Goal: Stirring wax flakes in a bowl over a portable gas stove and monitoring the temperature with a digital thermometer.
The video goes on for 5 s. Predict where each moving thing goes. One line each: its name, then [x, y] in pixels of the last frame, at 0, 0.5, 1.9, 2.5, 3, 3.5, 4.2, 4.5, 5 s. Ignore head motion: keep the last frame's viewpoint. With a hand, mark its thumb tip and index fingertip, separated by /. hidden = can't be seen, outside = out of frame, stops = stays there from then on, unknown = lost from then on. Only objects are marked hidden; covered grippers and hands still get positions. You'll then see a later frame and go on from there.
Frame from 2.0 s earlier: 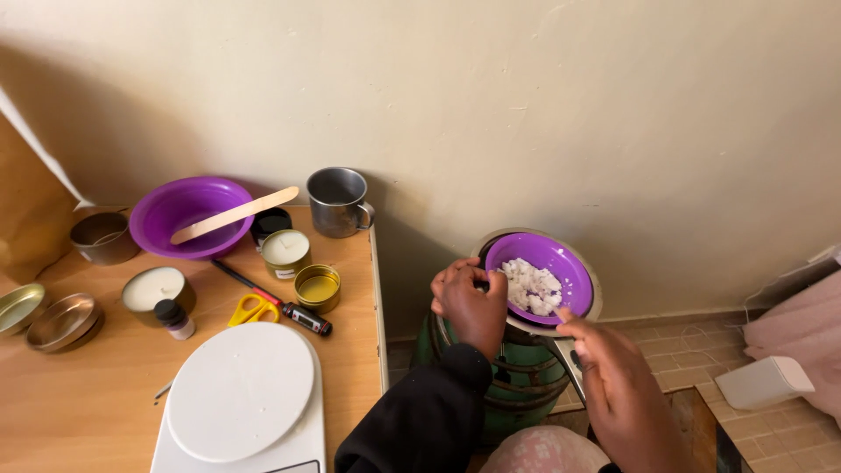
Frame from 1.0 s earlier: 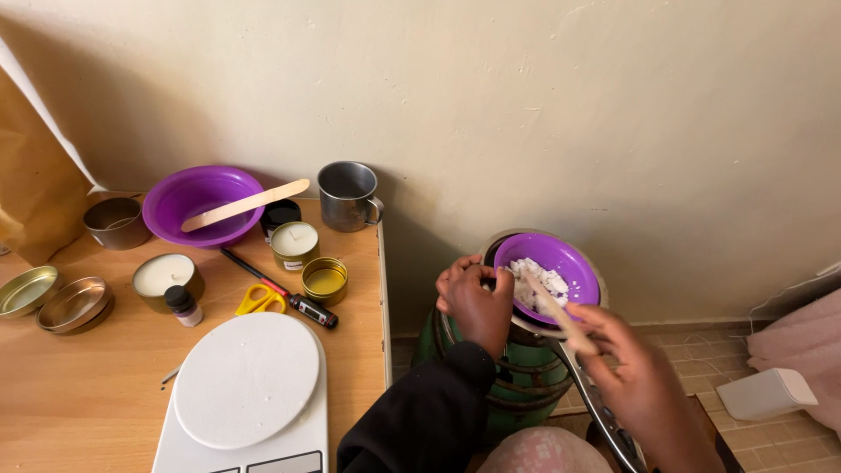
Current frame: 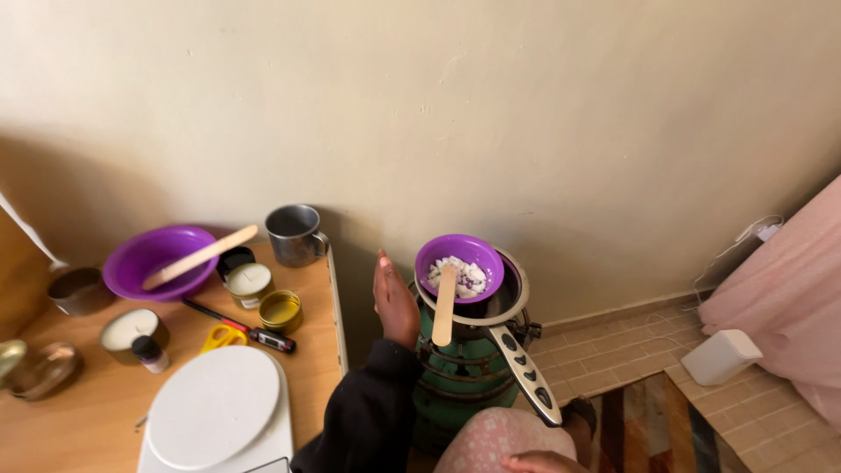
digital probe thermometer: [271, 339] [271, 339] [271, 339] [271, 339] [271, 339] [271, 339] [271, 339] [271, 339] [321, 350]
black and red probe cover: [214, 315] [214, 315] [214, 315] [214, 315] [214, 315] [214, 315] [214, 315] [214, 315] [249, 344]
left hand: [385, 264]/[383, 253] [332, 303]/[367, 306] outside outside outside outside outside outside outside
right hand: outside/[515, 466] outside [327, 392]/[329, 383] outside outside outside outside outside [318, 404]/[329, 386]

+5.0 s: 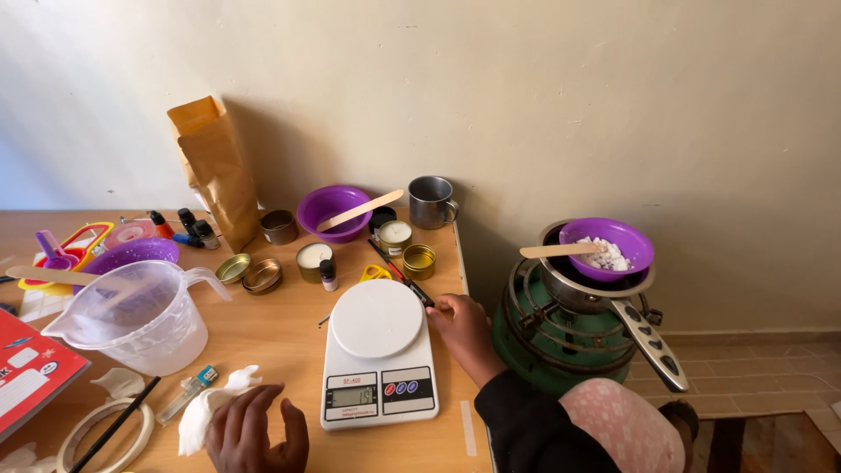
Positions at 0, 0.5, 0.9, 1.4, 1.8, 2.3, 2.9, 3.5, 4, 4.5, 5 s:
purple bowl of wax flakes: [606, 248] [606, 248] [606, 248] [606, 248] [606, 248] [606, 248] [606, 248] [571, 226] [561, 220] [557, 216] [553, 220]
digital probe thermometer: [422, 294] [435, 281] [476, 323] [491, 368] [559, 354] [572, 352] [656, 322] [695, 294] [675, 254] [630, 255] [625, 259]
black and red probe cover: [386, 260] [385, 266] [393, 315] [402, 403] [287, 377] [286, 400] hidden hidden hidden hidden hidden
left hand: [284, 406]/[277, 392] [286, 401]/[284, 388] [331, 400]/[317, 383] [392, 413]/[393, 395] [283, 396]/[271, 373] [436, 357]/[429, 341] [521, 243]/[523, 243] [546, 250]/[548, 243] [535, 244]/[536, 234] [537, 239]/[531, 233] [533, 238]/[523, 233]
right hand: [431, 312]/[438, 303] [450, 297]/[448, 280] [503, 335]/[494, 314] [524, 369]/[511, 351] [591, 360]/[575, 351] [589, 354]/[588, 340] [677, 339]/[674, 320] [715, 308]/[719, 301] [691, 260]/[710, 252] [645, 258]/[662, 247] [642, 268]/[655, 254]

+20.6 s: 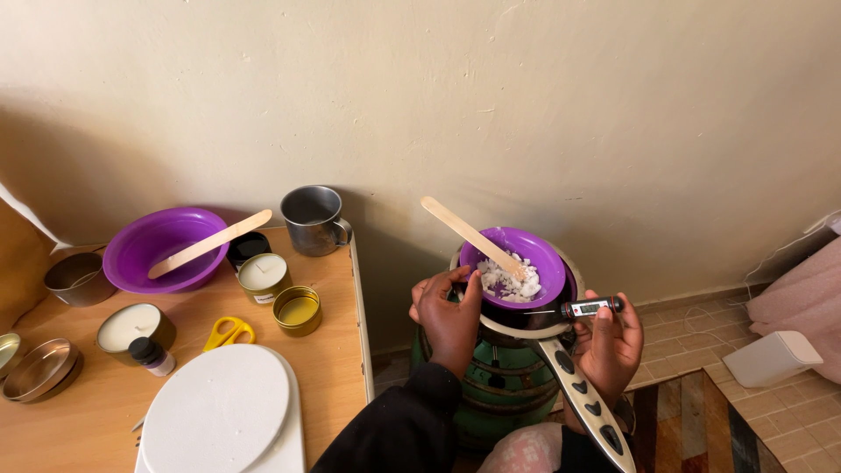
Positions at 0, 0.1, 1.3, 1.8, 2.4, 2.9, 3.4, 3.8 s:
digital probe thermometer: [589, 307] [588, 307] [540, 334] [499, 347] [496, 345] stops
right hand: [605, 317]/[621, 297] [605, 316]/[621, 297] [562, 354]/[573, 332] [522, 357]/[529, 321] [521, 359]/[528, 332] stops

